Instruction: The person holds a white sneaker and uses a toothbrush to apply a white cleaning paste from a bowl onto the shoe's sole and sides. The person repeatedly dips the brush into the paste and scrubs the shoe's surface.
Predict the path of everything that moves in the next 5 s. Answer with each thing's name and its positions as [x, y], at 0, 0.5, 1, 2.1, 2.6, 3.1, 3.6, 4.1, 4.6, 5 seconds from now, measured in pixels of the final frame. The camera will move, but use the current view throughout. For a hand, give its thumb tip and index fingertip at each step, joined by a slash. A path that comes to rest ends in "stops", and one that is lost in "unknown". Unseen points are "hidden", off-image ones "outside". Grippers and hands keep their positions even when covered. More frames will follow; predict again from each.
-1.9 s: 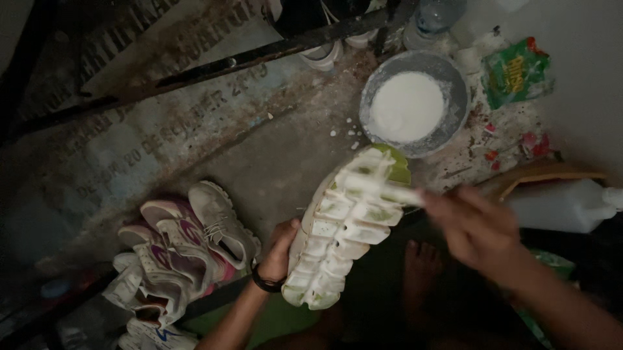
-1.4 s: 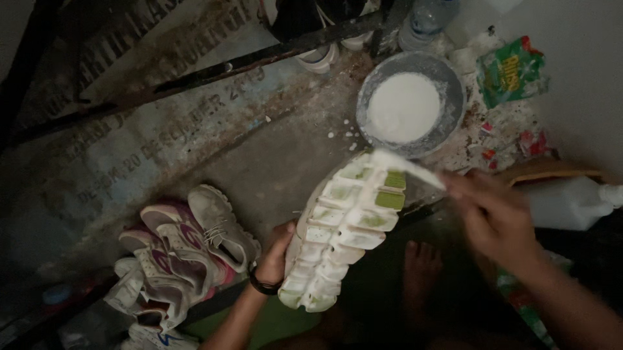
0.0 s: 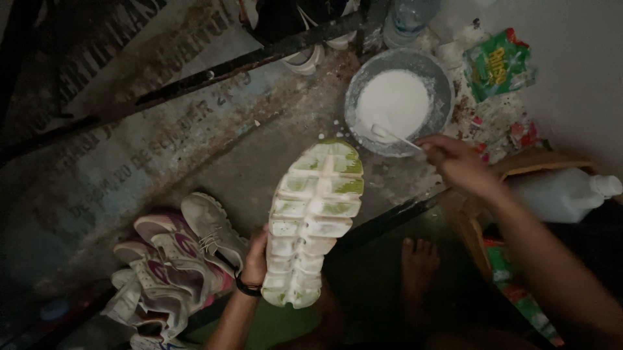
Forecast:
white sneaker with green tread: [311, 222] [322, 230] [322, 238] [329, 246] [300, 197] [289, 168] [290, 164] [290, 168] [283, 174] [286, 175]
white toothbrush: [403, 140] [398, 201] [406, 211] [396, 183] [401, 117] [407, 139] [379, 211] [375, 238] [396, 117] [396, 138]
left hand: [274, 225]/[294, 225] [281, 234]/[302, 229] [281, 238]/[301, 242] [281, 244]/[301, 248] [252, 230]/[270, 215] [282, 235]/[275, 195] [292, 238]/[285, 202] [287, 248]/[285, 223] [282, 245]/[272, 214] [282, 236]/[278, 223]
right hand: [429, 151]/[420, 150] [448, 215]/[425, 198] [458, 216]/[435, 206] [451, 201]/[427, 185] [424, 141]/[415, 125] [439, 154]/[424, 149] [435, 231]/[412, 216] [428, 239]/[401, 235] [430, 144]/[419, 129] [417, 151]/[409, 147]

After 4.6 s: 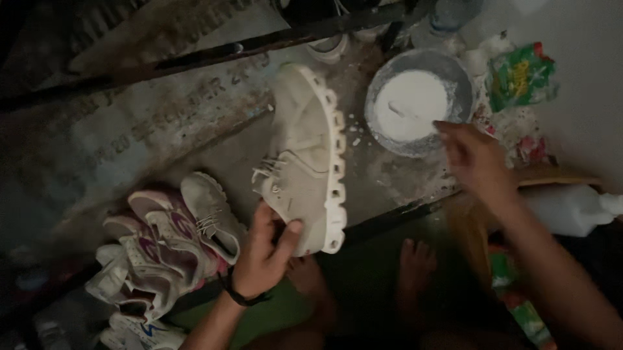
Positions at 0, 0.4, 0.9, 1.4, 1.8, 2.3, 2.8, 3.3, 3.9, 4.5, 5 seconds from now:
white sneaker with green tread: [304, 160] [303, 163] [320, 173] [325, 177] [331, 183] [335, 176] [316, 154] [327, 171] [329, 176] [329, 193] [278, 178]
white toothbrush: [417, 117] [410, 138] [405, 187] [382, 208] [401, 174] [407, 153] [410, 119] [422, 153] [395, 184] [407, 148] [451, 96]
left hand: [296, 233]/[288, 200] [294, 224]/[290, 210] [304, 227]/[301, 211] [305, 233]/[302, 204] [306, 239]/[304, 208] [315, 249]/[306, 236] [298, 218]/[295, 216] [302, 226]/[301, 211] [302, 239]/[298, 218] [292, 247]/[273, 260] [262, 230]/[257, 216]
right hand: [448, 147]/[438, 131] [430, 153]/[422, 148] [447, 206]/[432, 189] [423, 210]/[411, 206] [439, 193]/[428, 187] [435, 192]/[431, 171] [432, 148]/[420, 126] [453, 180]/[436, 164] [431, 216]/[423, 199] [445, 186]/[432, 161] [478, 138]/[468, 114]

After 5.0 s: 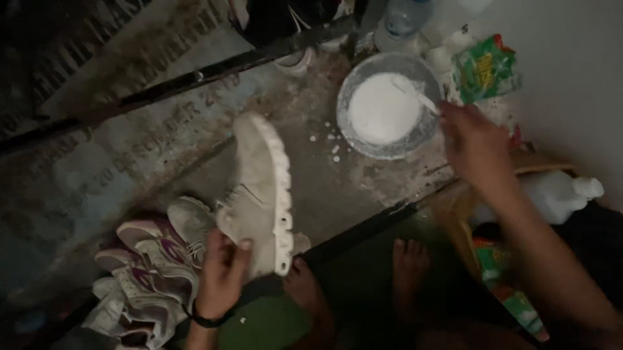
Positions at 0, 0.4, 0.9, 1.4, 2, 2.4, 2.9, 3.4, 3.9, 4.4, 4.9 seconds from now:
white sneaker with green tread: [259, 194] [242, 204] [271, 189] [263, 179] [279, 193] [270, 189] [242, 180] [270, 167] [305, 194] [303, 209] [294, 214]
white toothbrush: [419, 96] [392, 138] [400, 150] [348, 193] [356, 216] [409, 140] [392, 139] [399, 127] [368, 165] [366, 177] [356, 210]
left hand: [246, 248]/[242, 235] [248, 251]/[225, 209] [272, 226]/[250, 187] [279, 217]/[249, 178] [261, 199]/[248, 190] [265, 213]/[256, 176] [246, 232]/[192, 199] [284, 204]/[224, 171] [310, 211]/[255, 166] [289, 197]/[237, 155] [271, 190]/[233, 162]
right hand: [449, 135]/[437, 112] [414, 161]/[405, 147] [432, 170]/[417, 163] [394, 220]/[374, 205] [393, 224]/[387, 218] [446, 169]/[435, 161] [413, 166]/[400, 143] [424, 146]/[418, 142] [409, 198]/[398, 175] [400, 201]/[405, 215] [394, 222]/[384, 214]

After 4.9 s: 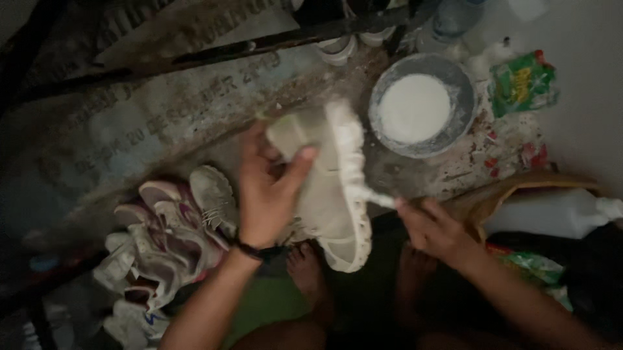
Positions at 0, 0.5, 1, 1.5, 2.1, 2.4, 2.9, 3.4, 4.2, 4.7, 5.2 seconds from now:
white sneaker with green tread: [326, 185] [319, 144] [314, 133] [332, 167] [310, 124] [292, 103] [286, 98] [284, 96] [285, 100] [265, 103] [265, 118]
white toothbrush: [378, 198] [428, 134] [425, 132] [382, 175] [378, 163] [378, 167] [379, 159] [408, 137] [385, 158] [381, 164] [382, 190]
left hand: [310, 157]/[276, 127] [302, 210]/[258, 175] [301, 160]/[248, 115] [313, 152]/[261, 102] [305, 140]/[229, 94] [290, 112]/[200, 70] [268, 94]/[169, 60] [303, 165]/[264, 133] [274, 126]/[208, 90] [245, 115]/[166, 85] [216, 109]/[162, 87]
right hand: [413, 215]/[405, 205] [446, 172]/[438, 147] [446, 153]/[439, 150] [415, 196]/[400, 179] [405, 199]/[399, 179] [404, 200]/[401, 186] [409, 194]/[402, 179] [423, 164]/[417, 144] [419, 185]/[404, 166] [403, 187]/[413, 200] [410, 211]/[404, 198]

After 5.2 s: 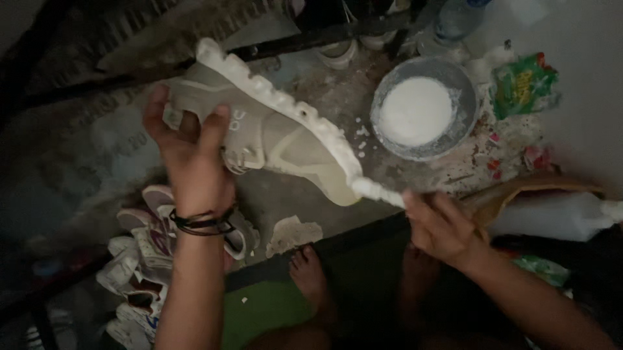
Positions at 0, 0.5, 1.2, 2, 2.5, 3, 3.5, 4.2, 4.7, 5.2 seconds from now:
white sneaker with green tread: [268, 126] [236, 135] [280, 86] [289, 71] stops
white toothbrush: [384, 194] [402, 202] [472, 206] [449, 140] [419, 128] [443, 154] [377, 236] [383, 236] [383, 258] [413, 190]
white sneaker with green tread: [240, 233] [240, 233] [240, 233] [220, 206] [261, 186] [346, 157] [341, 170] [324, 169] [379, 171] [383, 185]
left hand: [219, 117]/[165, 95] [188, 143]/[136, 114] [268, 114]/[285, 102] [257, 238]/[226, 241] [262, 207]/[246, 206] [308, 186]/[336, 169] [304, 206]/[327, 189] [290, 204]/[314, 191] [326, 196]/[349, 187] [334, 202]/[350, 195]
right hand: [412, 216]/[405, 202] [436, 218]/[430, 208] [493, 228]/[491, 216] [477, 180]/[470, 164] [441, 159]/[432, 138] [475, 175]/[460, 173] [431, 249]/[403, 224] [447, 251]/[419, 229] [439, 234]/[402, 227] [464, 213]/[430, 168]

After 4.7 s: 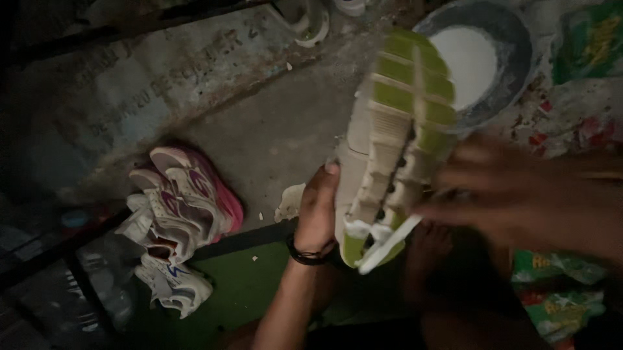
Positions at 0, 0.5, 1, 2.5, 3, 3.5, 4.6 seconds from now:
white toothbrush: [391, 243] [437, 167] [474, 74] [447, 167] [450, 170] [467, 78] [372, 217]
white sneaker with green tread: [394, 151] [399, 163] [341, 157] [383, 200] [381, 206] [339, 169] [332, 136]
left hand: [333, 171]/[361, 160] [343, 176]/[363, 167] [300, 174]/[314, 182] [330, 195]/[351, 180] [330, 199]/[355, 186] [295, 180]/[318, 176] [301, 169]/[317, 150]
right hand: [461, 221]/[417, 212] [495, 197]/[461, 143] [539, 114]/[512, 86] [517, 142]/[487, 131] [517, 133]/[482, 141] [525, 114]/[503, 80] [425, 232]/[402, 211]

